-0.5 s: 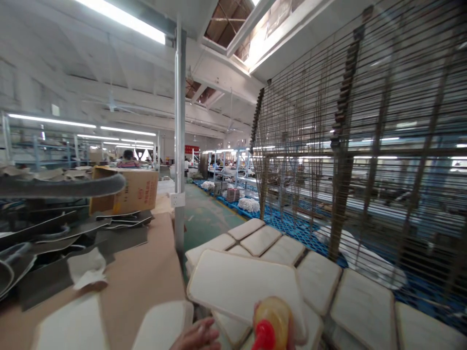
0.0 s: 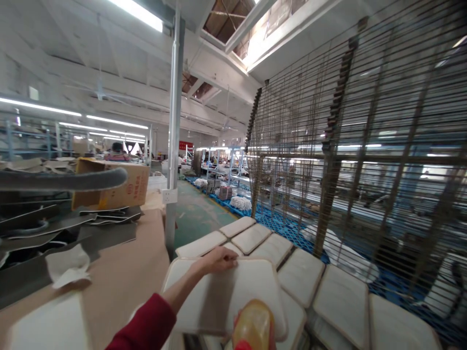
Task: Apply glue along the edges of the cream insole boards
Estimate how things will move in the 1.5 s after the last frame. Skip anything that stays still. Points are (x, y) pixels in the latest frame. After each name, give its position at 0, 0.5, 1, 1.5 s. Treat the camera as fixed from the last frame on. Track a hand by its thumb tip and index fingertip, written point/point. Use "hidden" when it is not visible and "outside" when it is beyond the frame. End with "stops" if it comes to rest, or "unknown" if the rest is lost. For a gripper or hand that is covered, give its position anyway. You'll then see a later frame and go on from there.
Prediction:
cream insole board: (223, 295) (193, 309) (184, 332) (182, 331)
left hand: (237, 264)/(233, 266) (214, 272)/(207, 275) (205, 283)/(204, 291) (205, 282)/(208, 291)

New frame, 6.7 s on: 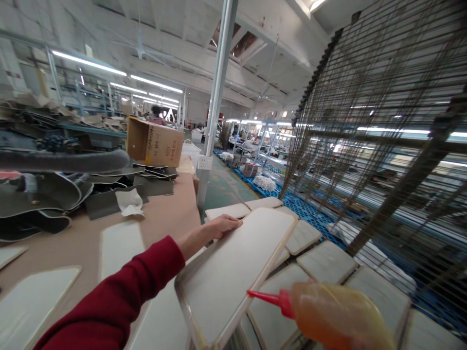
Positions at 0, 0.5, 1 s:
cream insole board: (235, 272) (235, 263) (230, 264)

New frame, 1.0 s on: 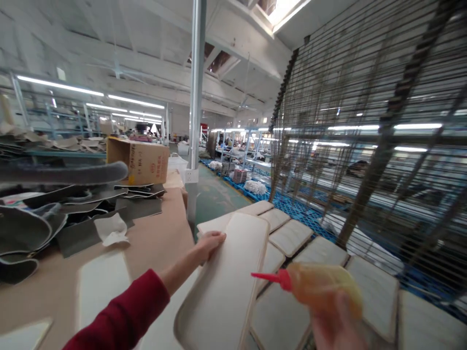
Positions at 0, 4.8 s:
amber glue bottle with red nozzle: (321, 287) (324, 302)
cream insole board: (225, 282) (246, 294)
left hand: (234, 235)/(228, 242) (250, 260)/(258, 249)
right hand: (335, 287)/(327, 272) (336, 313)/(351, 301)

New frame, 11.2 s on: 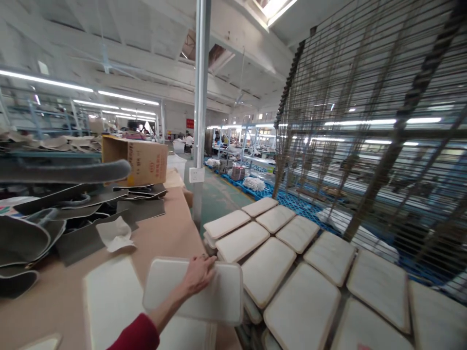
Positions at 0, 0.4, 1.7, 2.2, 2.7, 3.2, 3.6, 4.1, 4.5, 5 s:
amber glue bottle with red nozzle: hidden (411, 316) (373, 295) (373, 299) (377, 304) (380, 307) (397, 314) (402, 315) (397, 316) (388, 321)
cream insole board: (193, 290) (230, 285) outside outside outside outside outside (239, 349) (237, 348) (231, 345)
left hand: (214, 269)/(218, 263) (256, 271)/(247, 277) outside outside outside (306, 348)/(289, 338) (283, 314)/(268, 308) (270, 292)/(248, 292) (266, 288)/(245, 290) (260, 285)/(242, 286)

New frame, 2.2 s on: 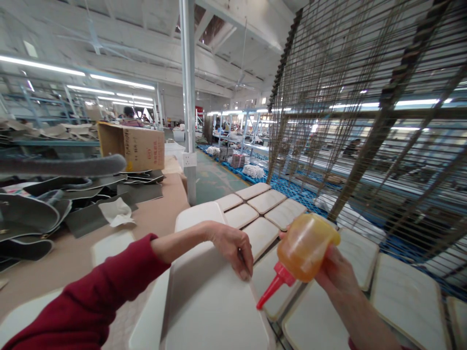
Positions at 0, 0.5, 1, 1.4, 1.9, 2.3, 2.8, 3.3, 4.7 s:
amber glue bottle with red nozzle: (305, 249) (306, 252) (313, 256) (325, 260) (329, 261) (326, 262) (322, 268) (321, 276) (328, 279)
cream insole board: (212, 305) (210, 307) (207, 304) (204, 289) (200, 284) (199, 283) (197, 283) (196, 284) (189, 278)
left hand: (247, 291)/(248, 287) (244, 289)/(244, 284) (242, 277)/(239, 276) (233, 259)/(229, 259) (228, 247)/(215, 249) (226, 244)/(213, 248) (224, 243)/(213, 246) (220, 241)/(209, 245) (209, 231)/(204, 238)
right hand: (328, 240)/(303, 223) (330, 245)/(303, 224) (335, 251)/(313, 228) (344, 261)/(327, 237) (346, 269)/(337, 243) (342, 269)/(331, 243) (334, 272)/(327, 252) (339, 282)/(320, 251) (338, 282)/(345, 269)

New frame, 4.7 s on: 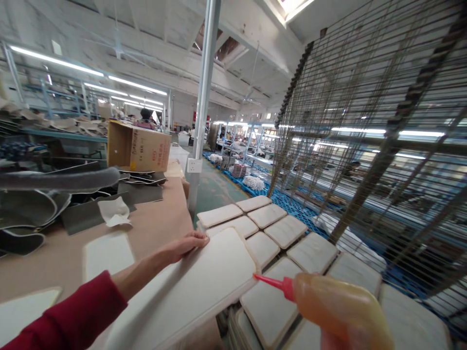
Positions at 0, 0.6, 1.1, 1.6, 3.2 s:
amber glue bottle with red nozzle: (337, 309) (320, 290) (307, 289) (304, 293) (320, 313)
cream insole board: (188, 292) (199, 292) (193, 299) (192, 302) (214, 287)
left hand: (212, 242)/(206, 249) (208, 246)/(203, 250) (204, 246)/(200, 251) (205, 245)/(202, 249) (225, 227)/(221, 231)
right hand: (349, 314)/(355, 299) (332, 295)/(331, 277) (319, 292)/(312, 273) (317, 298)/(304, 274) (339, 326)/(321, 289)

